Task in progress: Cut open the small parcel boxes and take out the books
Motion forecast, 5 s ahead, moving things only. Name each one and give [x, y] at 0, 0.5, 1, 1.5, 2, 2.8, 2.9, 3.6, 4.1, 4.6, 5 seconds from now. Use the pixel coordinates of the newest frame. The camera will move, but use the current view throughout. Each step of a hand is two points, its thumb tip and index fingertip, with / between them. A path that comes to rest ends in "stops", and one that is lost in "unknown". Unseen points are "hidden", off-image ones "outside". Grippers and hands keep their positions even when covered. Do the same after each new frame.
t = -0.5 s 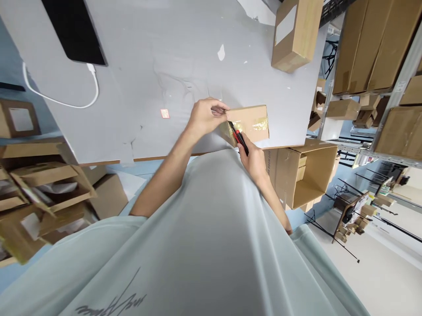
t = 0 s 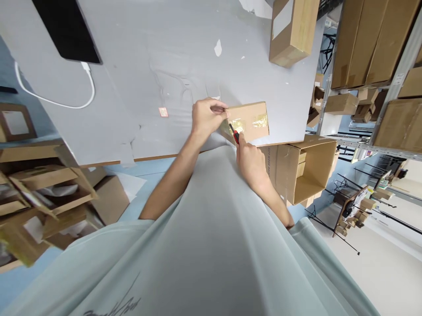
small taped cardboard box: [246, 123] [245, 123] [249, 120] [246, 119] [245, 119] [245, 119] [245, 118] [244, 120] [245, 120] [246, 125] [234, 126]
red and black utility knife: [236, 136] [234, 142] [276, 138] [268, 127] [265, 126] [267, 126] [267, 124] [267, 124] [266, 126] [268, 144] [268, 122]
left hand: [229, 112]/[228, 108] [227, 113]/[226, 109] [259, 126]/[264, 117] [263, 131]/[268, 121] [265, 131]/[268, 121] [267, 132]/[270, 120] [266, 131]/[269, 120] [264, 128]/[265, 122] [262, 128]/[264, 123] [262, 133]/[261, 127] [234, 127]/[224, 114]
right hand: [241, 145]/[241, 132] [245, 160]/[241, 146] [276, 143]/[276, 131] [270, 135]/[269, 123] [265, 139]/[267, 123] [268, 133]/[270, 120] [269, 134]/[270, 120] [267, 131]/[271, 115] [266, 134]/[269, 120] [271, 152]/[270, 142] [265, 126]/[261, 128]

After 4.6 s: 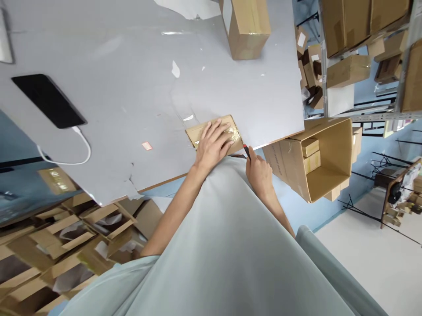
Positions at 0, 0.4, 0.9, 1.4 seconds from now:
small taped cardboard box: [214, 138] [204, 142] [191, 144] [218, 130]
red and black utility knife: [247, 151] [246, 125] [247, 122] [248, 120]
left hand: [233, 141]/[234, 134] [201, 144]/[191, 132] [160, 157]/[154, 150] [191, 138]/[193, 131]
right hand: [250, 160]/[249, 148] [242, 131]/[242, 133] unknown

